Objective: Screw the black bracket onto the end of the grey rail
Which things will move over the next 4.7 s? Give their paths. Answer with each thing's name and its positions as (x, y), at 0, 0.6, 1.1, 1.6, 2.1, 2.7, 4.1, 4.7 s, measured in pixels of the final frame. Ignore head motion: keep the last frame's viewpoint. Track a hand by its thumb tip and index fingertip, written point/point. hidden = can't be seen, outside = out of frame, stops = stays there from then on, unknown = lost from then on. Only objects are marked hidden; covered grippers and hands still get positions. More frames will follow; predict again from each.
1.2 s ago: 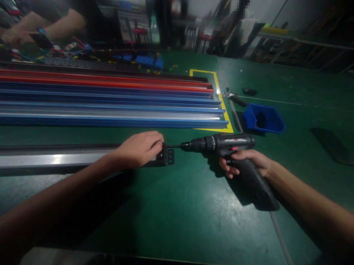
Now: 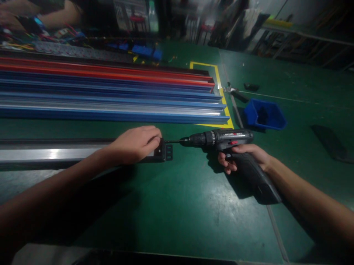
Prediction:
right hand: (234, 150)/(223, 157) (234, 150)/(223, 158) (234, 150)/(224, 157) (234, 149)/(224, 157) (234, 146)/(224, 156) (234, 145)/(223, 155) stops

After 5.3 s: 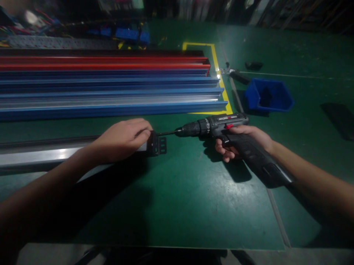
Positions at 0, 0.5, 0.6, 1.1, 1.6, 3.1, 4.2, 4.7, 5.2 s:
right hand: (231, 129)/(219, 143) (230, 129)/(219, 142) (230, 129)/(219, 142) (230, 129)/(219, 143) (230, 129)/(219, 142) (231, 131)/(220, 142) (232, 138)/(223, 147) stops

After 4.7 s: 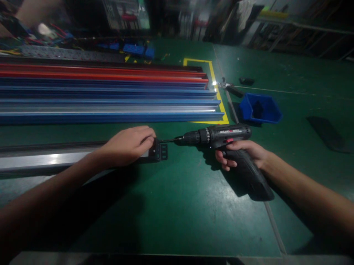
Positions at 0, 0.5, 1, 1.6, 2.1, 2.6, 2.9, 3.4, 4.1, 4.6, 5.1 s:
right hand: (229, 147)/(222, 155) (228, 148)/(221, 156) (228, 146)/(219, 155) (228, 144)/(218, 154) (228, 143)/(218, 153) (228, 142)/(218, 152) (227, 141)/(217, 152) (227, 139)/(217, 151) stops

